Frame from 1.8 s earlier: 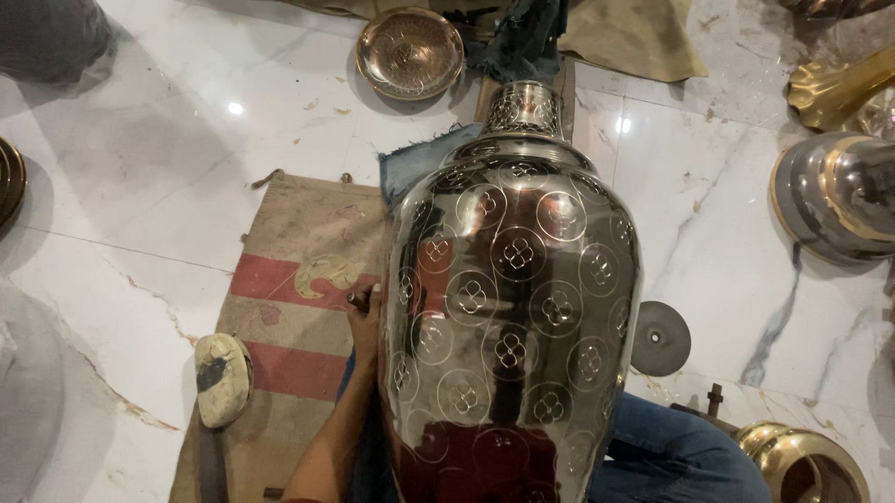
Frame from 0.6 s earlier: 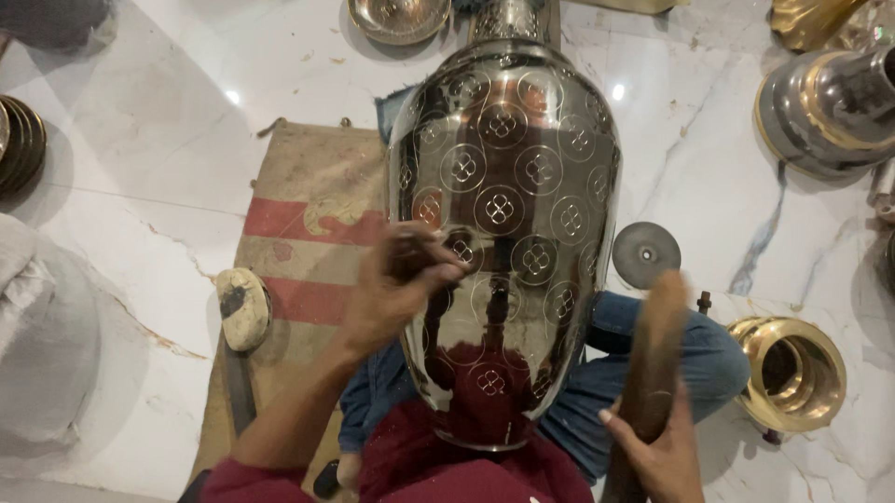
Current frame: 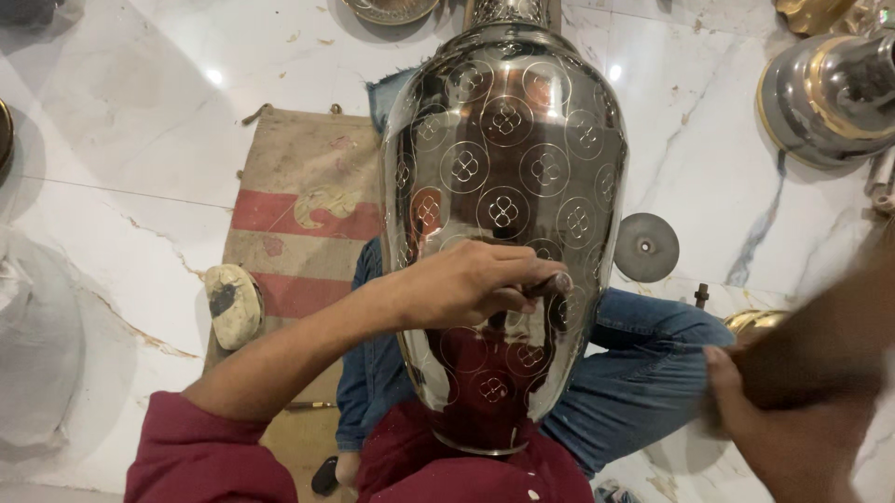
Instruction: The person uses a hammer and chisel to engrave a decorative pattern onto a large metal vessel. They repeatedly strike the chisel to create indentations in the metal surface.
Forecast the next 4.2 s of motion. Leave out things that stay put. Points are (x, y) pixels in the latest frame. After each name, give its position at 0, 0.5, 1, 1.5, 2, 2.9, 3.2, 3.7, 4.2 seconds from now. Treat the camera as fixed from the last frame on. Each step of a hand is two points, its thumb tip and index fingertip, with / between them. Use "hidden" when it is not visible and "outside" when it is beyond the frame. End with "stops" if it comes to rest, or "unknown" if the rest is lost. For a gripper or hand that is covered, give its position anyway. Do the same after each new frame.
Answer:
small metal chisel: (548, 285) (457, 318) (502, 297) (563, 300) (375, 273) (416, 279) (562, 298) (603, 308) (610, 320)
flat wooden mallet stick: (811, 349) (565, 280) (642, 289) (748, 353) (661, 256) (738, 235) (720, 359) (718, 374) (764, 401)
dark grey round disc: (645, 247) (645, 247) (645, 247) (645, 247) (642, 246) (608, 55) hidden hidden hidden
left hand: (521, 309)/(564, 269) (493, 301)/(479, 284) (515, 306)/(516, 281) (532, 322)/(574, 286) (399, 291)/(386, 264) (459, 312)/(449, 280) (555, 332)/(588, 279) (565, 329)/(627, 300) (567, 337)/(626, 303)
right hand: (704, 360)/(744, 324) (664, 302)/(566, 264) (721, 331)/(654, 266) (710, 355)/(704, 305) (651, 217)/(650, 219) (687, 261)/(738, 217) (662, 382)/(736, 335) (699, 418)/(743, 368) (714, 399)/(773, 376)

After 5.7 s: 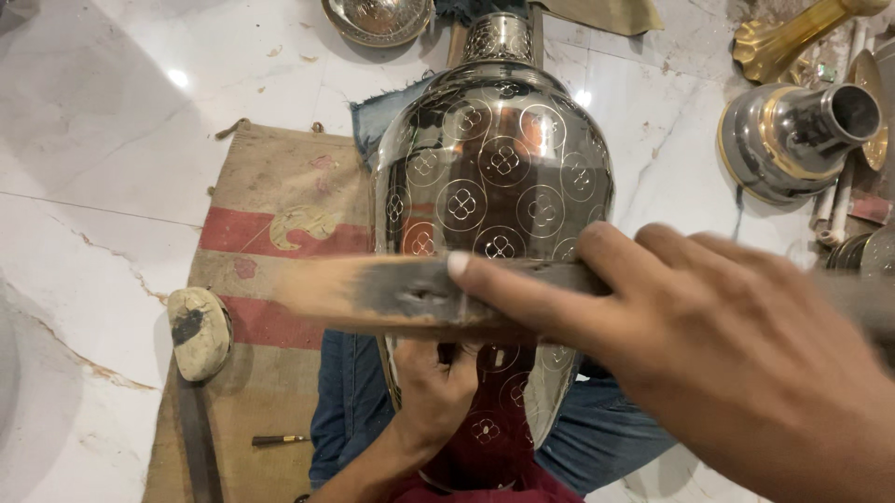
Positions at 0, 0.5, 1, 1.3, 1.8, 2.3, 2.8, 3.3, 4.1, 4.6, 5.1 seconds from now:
small metal chisel: (447, 352) (396, 306) (390, 302) (447, 303) (435, 313) (463, 307) (494, 273) (573, 308) (570, 314) (566, 320) (469, 310)
flat wooden mallet stick: (573, 300) (644, 304) (663, 311) (630, 260) (459, 222) (603, 263) (776, 216) (711, 328) (690, 343) (781, 358) (636, 275)
left hand: (483, 325)/(471, 310) (422, 308)/(398, 292) (416, 303)/(387, 282) (468, 307)/(434, 284) (474, 309)/(444, 292) (494, 303)/(476, 285) (520, 305)/(516, 263) (549, 331)/(590, 293) (544, 340)/(589, 298) (544, 342)/(587, 307) (501, 322)/(484, 302)
right hand: (612, 318)/(518, 265) (666, 341)/(603, 267) (645, 331)/(613, 256) (673, 304)/(623, 239) (576, 295)/(480, 204) (655, 290)/(551, 240) (721, 313)/(746, 257) (712, 372)/(742, 331) (675, 393)/(703, 346) (697, 390)/(723, 359) (682, 306)/(600, 258)

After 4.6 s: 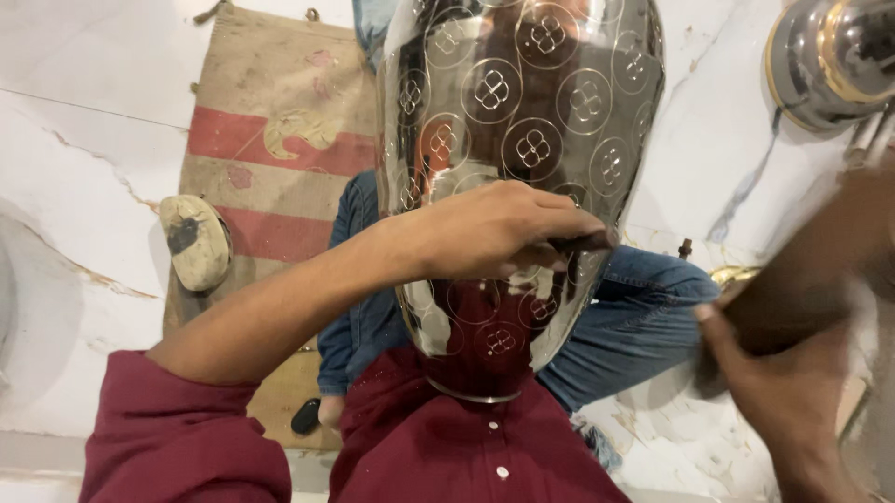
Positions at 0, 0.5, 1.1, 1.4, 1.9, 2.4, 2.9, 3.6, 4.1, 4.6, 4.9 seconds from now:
small metal chisel: (582, 242) (481, 227) (480, 234) (472, 235) (518, 222) (596, 254) (600, 290) (606, 263) (578, 219) (506, 220) (475, 265)
flat wooden mallet stick: (797, 286) (668, 192) (686, 198) (602, 125) (679, 184) (725, 302) (657, 328) (784, 358) (746, 235) (682, 157) (568, 196)
left hand: (556, 263)/(606, 229) (514, 241)/(498, 219) (511, 243)/(482, 217) (506, 238)/(480, 216) (536, 246)/(533, 209) (568, 272)/(613, 243) (575, 297)/(628, 289) (570, 272)/(634, 250) (560, 247)/(597, 203) (533, 238)/(519, 203) (509, 246)/(492, 229)
right hand: (704, 316)/(736, 286) (711, 227)/(632, 172) (707, 222)/(627, 150) (676, 208)/(600, 132) (751, 246)/(686, 183) (698, 325)/(739, 296) (644, 356)/(708, 343) (688, 331)/(715, 329) (749, 304)/(771, 271) (736, 209)/(652, 153) (647, 229)/(538, 172)

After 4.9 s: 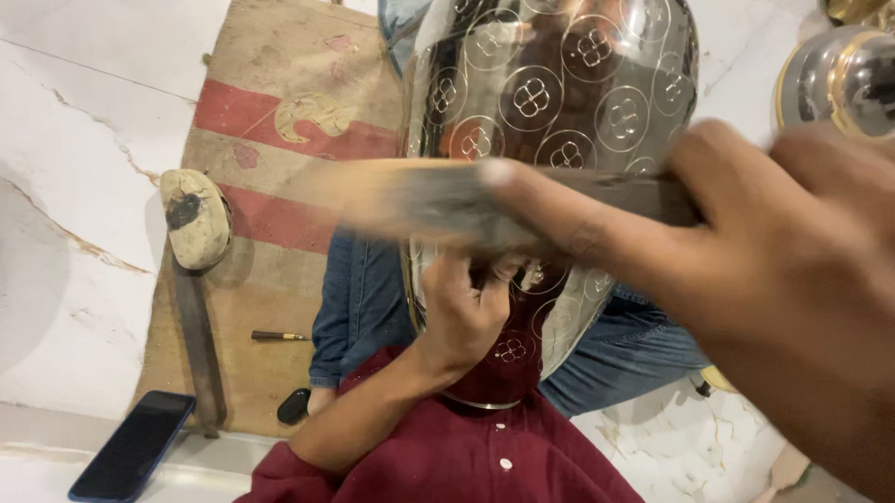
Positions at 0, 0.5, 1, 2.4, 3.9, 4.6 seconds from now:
large engraved metal vase: (543, 151) (543, 151) (543, 151) (543, 151) (502, 195) (499, 191)
small metal chisel: (480, 268) (476, 246) (460, 275) (600, 294) hidden (339, 103)
flat wooden mallet stick: (587, 210) (666, 191) (608, 245) (639, 335) (622, 207) hidden
left hand: (515, 252)/(500, 234) (511, 250)/(481, 225) (494, 247)/(462, 219) (562, 302)/(604, 286) (369, 108)/(409, 120) (346, 89)/(371, 99)
right hand: (662, 250)/(560, 183) (717, 237)/(640, 165) (654, 263)/(568, 171) (632, 360)/(687, 348) (584, 242)/(580, 217) (574, 216)/(557, 199)

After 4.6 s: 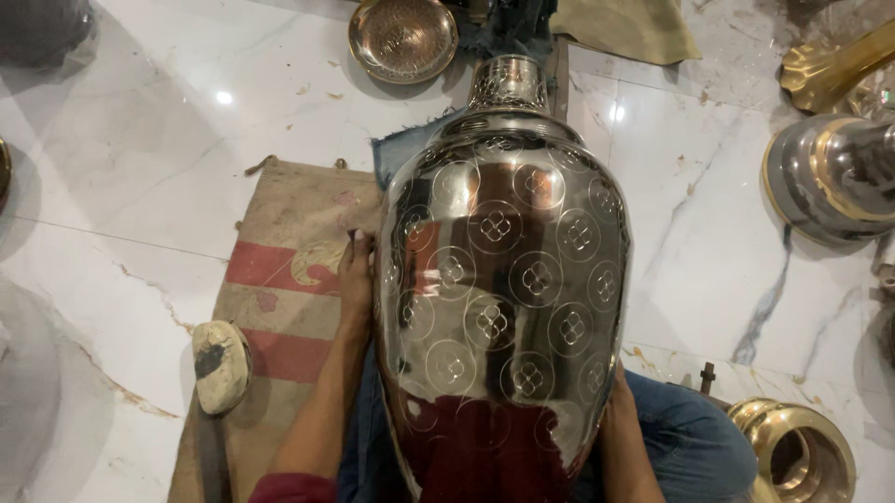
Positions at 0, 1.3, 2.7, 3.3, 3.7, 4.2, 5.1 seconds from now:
small metal chisel: (352, 238) (530, 412) (470, 435) (524, 362) (588, 425) (580, 439) (473, 411)
flat wooden mallet stick: hidden (675, 446) (672, 492) (756, 475) (656, 443) (705, 483) (633, 425)
left hand: (357, 227)/(381, 229) (524, 441)/(544, 400) (499, 417)/(486, 405) (547, 413)/(566, 371) (552, 441)/(612, 417) (550, 452)/(609, 442) (504, 413)/(488, 387)
right hand: (589, 313)/(569, 296) (637, 489)/(702, 447) (661, 486)/(537, 421) outside/(777, 471) (644, 502)/(696, 443) (684, 500)/(721, 489) (670, 475)/(573, 402)

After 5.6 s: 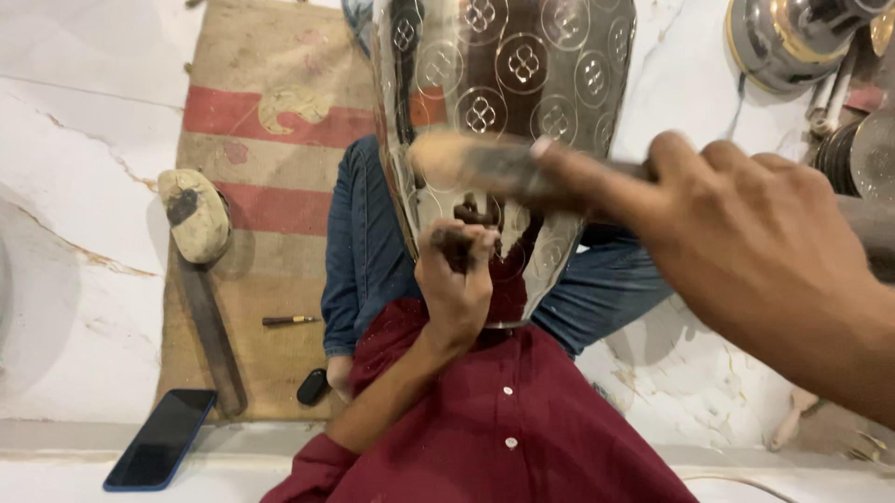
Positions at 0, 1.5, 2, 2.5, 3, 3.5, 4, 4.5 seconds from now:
small metal chisel: (456, 243) (552, 233) (545, 231) (555, 242) (488, 247) (468, 282) (455, 264) (484, 248)
flat wooden mallet stick: (643, 193) (643, 264) (626, 267) (707, 287) (624, 212) (645, 260) (516, 203) (630, 221)
left hand: (491, 235)/(466, 223) (530, 252)/(561, 224) (532, 256)/(565, 213) (532, 264)/(573, 233) (506, 254)/(503, 229) (490, 261)/(472, 244) (486, 249)/(463, 232) (507, 249)/(498, 229)
right hand: (655, 216)/(565, 161) (658, 303)/(682, 283) (641, 325)/(649, 259) (671, 309)/(728, 267) (691, 281)/(641, 214) (636, 281)/(514, 237) (616, 252)/(541, 184) (681, 255)/(611, 191)

